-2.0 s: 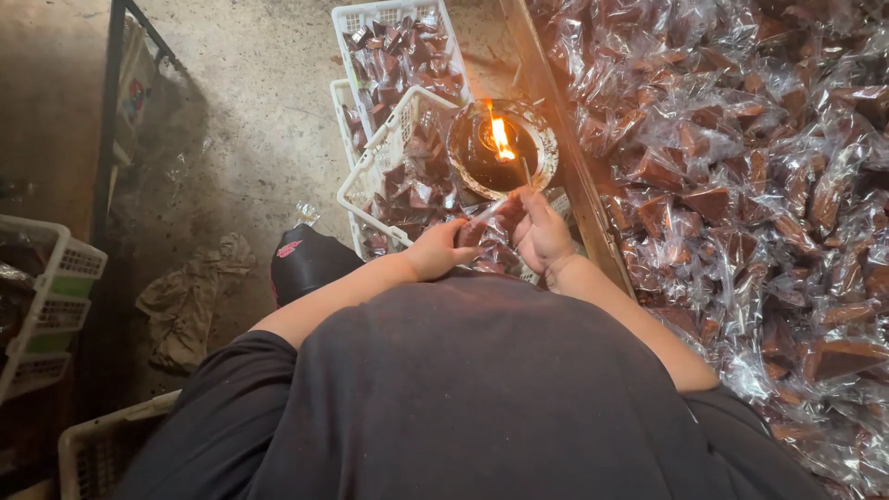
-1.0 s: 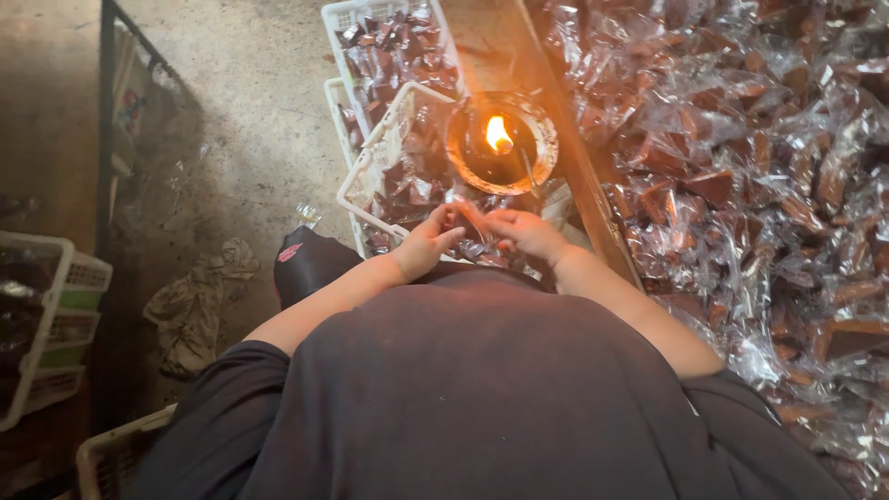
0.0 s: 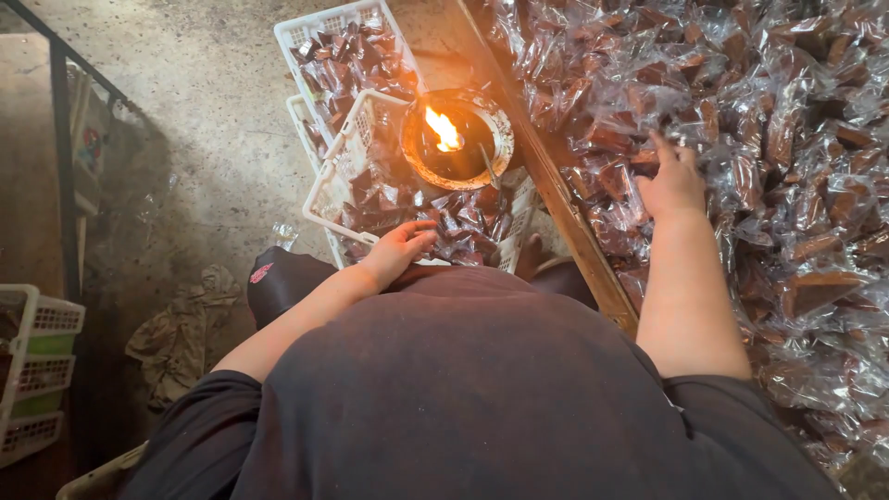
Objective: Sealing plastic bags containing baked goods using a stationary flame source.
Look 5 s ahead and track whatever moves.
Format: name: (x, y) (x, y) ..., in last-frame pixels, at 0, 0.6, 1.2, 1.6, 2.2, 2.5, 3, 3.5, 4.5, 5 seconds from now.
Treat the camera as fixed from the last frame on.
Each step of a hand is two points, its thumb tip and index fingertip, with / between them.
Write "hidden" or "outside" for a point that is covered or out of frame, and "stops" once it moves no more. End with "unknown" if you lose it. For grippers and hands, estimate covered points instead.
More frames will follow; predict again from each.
brown cake wedge in clear bag: (645, 161) (515, 183) (432, 223) (427, 216) (432, 230) (439, 236) (435, 231) (457, 195) (409, 206) hidden
left hand: (433, 235)/(434, 223) (458, 250)/(431, 183) (439, 239)/(434, 202) (421, 226)/(411, 207) (417, 225)/(413, 224) (424, 224)/(422, 228) (448, 256)/(437, 227) (438, 249)/(429, 214) (415, 227)/(394, 208) (429, 234)/(426, 217)
right hand: (637, 181)/(652, 137) (523, 202)/(527, 176) (448, 236)/(449, 197) (465, 213)/(473, 199) (466, 209)/(454, 197) (465, 212)/(471, 180) (448, 195)/(446, 199) (453, 177)/(457, 191) (516, 171)/(520, 164) (588, 123)/(593, 110)

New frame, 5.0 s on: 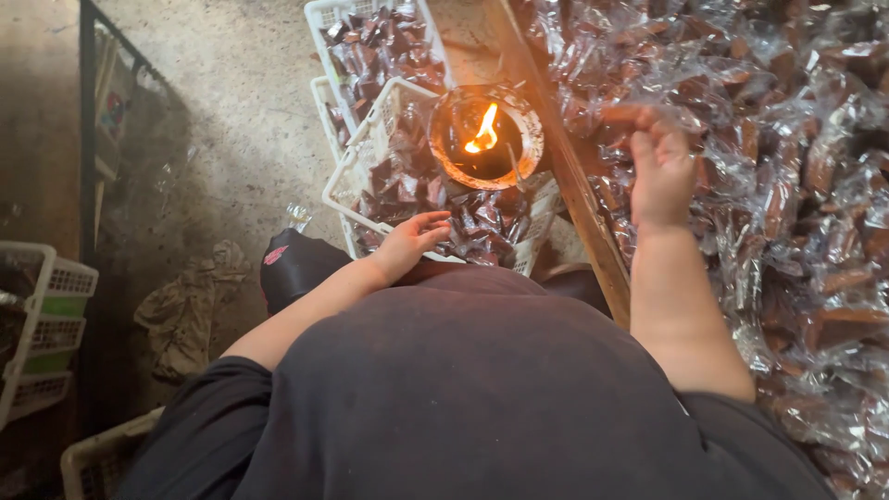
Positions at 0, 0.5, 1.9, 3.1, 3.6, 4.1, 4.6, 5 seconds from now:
brown cake wedge in clear bag: (628, 117) (448, 223) (477, 198) (482, 216) (483, 200) (493, 196) (507, 196) (494, 221)
left hand: (448, 231)/(445, 213) (446, 229)/(438, 208) (468, 204)/(446, 171) (466, 196)/(459, 201) (459, 190)/(454, 196) (502, 212)/(495, 228) (507, 222)/(508, 221) (493, 215)/(489, 212)
right hand: (626, 133)/(632, 121) (481, 228)/(486, 213) (506, 199)/(512, 199) (529, 181)/(541, 145) (506, 199)/(503, 199) (568, 153)/(560, 166) (520, 179)/(513, 181) (497, 213)/(499, 219)

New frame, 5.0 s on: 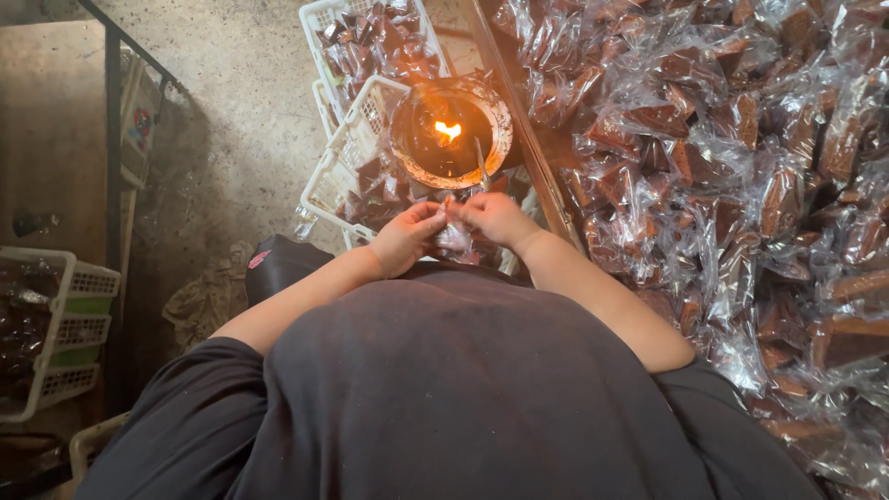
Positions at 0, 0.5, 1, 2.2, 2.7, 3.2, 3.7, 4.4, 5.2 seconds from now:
brown cake wedge in clear bag: (656, 121) (641, 118) (434, 209) (435, 181) (461, 207) (408, 212) hidden hidden hidden
brown cake wedge in clear bag: hidden hidden hidden hidden hidden hidden (556, 147) (430, 200) (449, 219)
left hand: (449, 216)/(449, 212) (419, 214)/(413, 202) (428, 217)/(422, 200) (443, 190)/(454, 190) (456, 235)/(459, 205) (407, 202)/(391, 197) (423, 205)/(432, 201) (441, 221)/(429, 191) (456, 232)/(452, 212)
right hand: (455, 213)/(459, 219) (618, 126)/(624, 109) (479, 180)/(487, 150) (503, 163)/(498, 168) (477, 180)/(477, 187) (532, 146)/(555, 125) (529, 143)/(535, 139) (462, 208)/(484, 149) (464, 201)/(472, 215)

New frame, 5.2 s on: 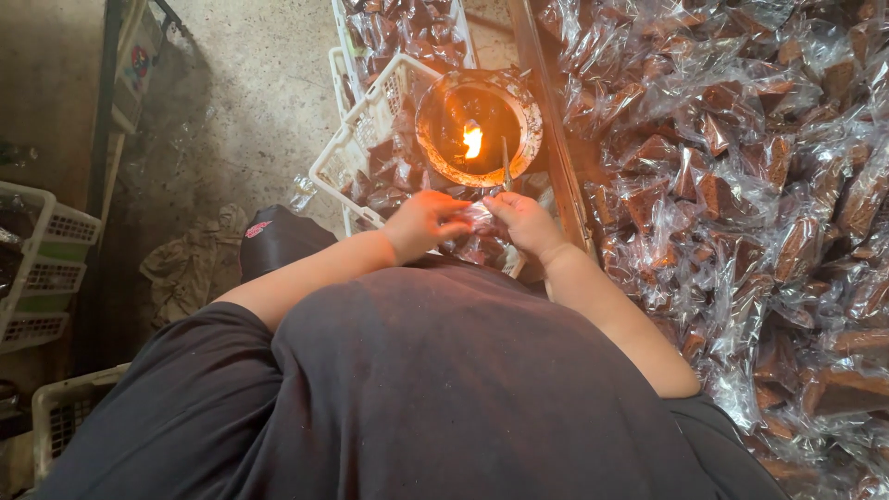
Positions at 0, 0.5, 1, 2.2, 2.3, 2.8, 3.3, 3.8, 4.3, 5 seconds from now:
brown cake wedge in clear bag: (467, 215) (454, 166) (490, 198) hidden hidden hidden hidden hidden hidden hidden
brown cake wedge in clear bag: hidden hidden hidden (575, 154) (495, 184) (453, 204) (447, 193) (462, 219) (464, 218) (466, 176)
left hand: (471, 229)/(470, 209) (463, 177)/(467, 183) (493, 224)/(486, 228) (453, 214)/(455, 189) (463, 225)/(458, 182) (451, 207)/(445, 189) (449, 203)/(444, 185) (449, 207)/(441, 210) (452, 208)/(445, 212) (477, 201)/(479, 201)
right hand: (484, 199)/(491, 215) (526, 165)/(521, 166) (495, 179)/(490, 186) (560, 163)/(583, 130) (485, 205)/(497, 161) (499, 191)/(502, 191) (468, 220)/(473, 193) (481, 206)/(472, 184) (477, 214)/(473, 199) (528, 167)/(525, 163)

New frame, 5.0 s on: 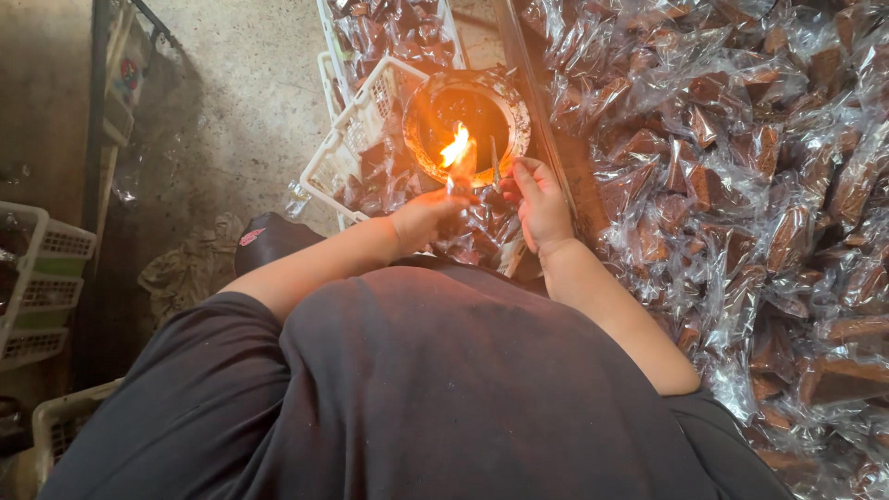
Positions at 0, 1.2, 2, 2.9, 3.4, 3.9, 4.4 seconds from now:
brown cake wedge in clear bag: hidden hidden (437, 211) (459, 230) (472, 216) (455, 178) (455, 216)
left hand: (470, 202)/(472, 202) (417, 201)/(401, 188) (429, 207)/(426, 192) (464, 259)/(456, 213) (462, 228)/(460, 225) (448, 184)/(459, 200) (448, 214)/(438, 192)
right hand: (519, 166)/(517, 162) (571, 174)/(614, 139) (474, 202)/(477, 171) (468, 211)/(466, 214) (491, 195)/(488, 190) (496, 180)/(486, 182) (464, 220)/(464, 231)

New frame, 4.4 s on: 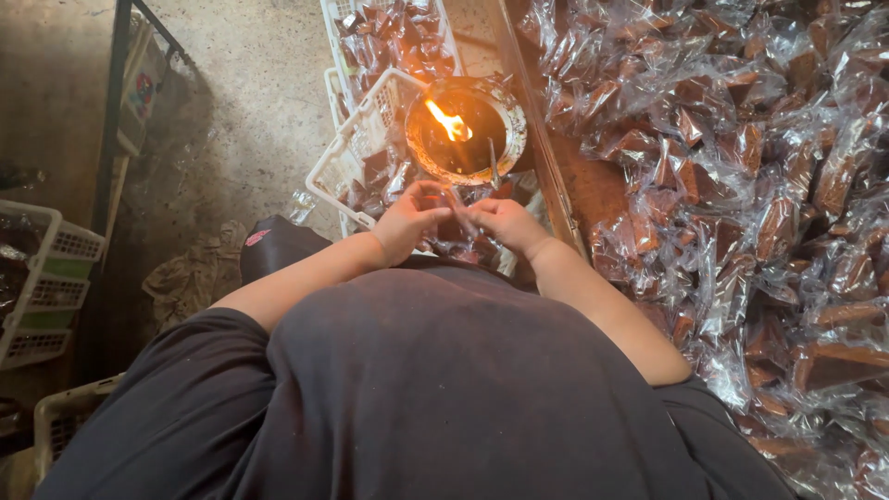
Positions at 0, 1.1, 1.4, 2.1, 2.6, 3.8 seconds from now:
brown cake wedge in clear bag: hidden (612, 149) (555, 150) (450, 210) (445, 205) (458, 218)
left hand: (450, 209)/(441, 190) (433, 208)/(434, 197) (451, 225)/(434, 171) (449, 215)/(446, 187) (432, 199)/(434, 188) (445, 213)/(439, 215)
right hand: (465, 215)/(466, 226) (608, 157)/(629, 139) (541, 151)/(545, 148) (499, 204)/(501, 193) (467, 211)/(467, 206) (474, 194)/(470, 170)

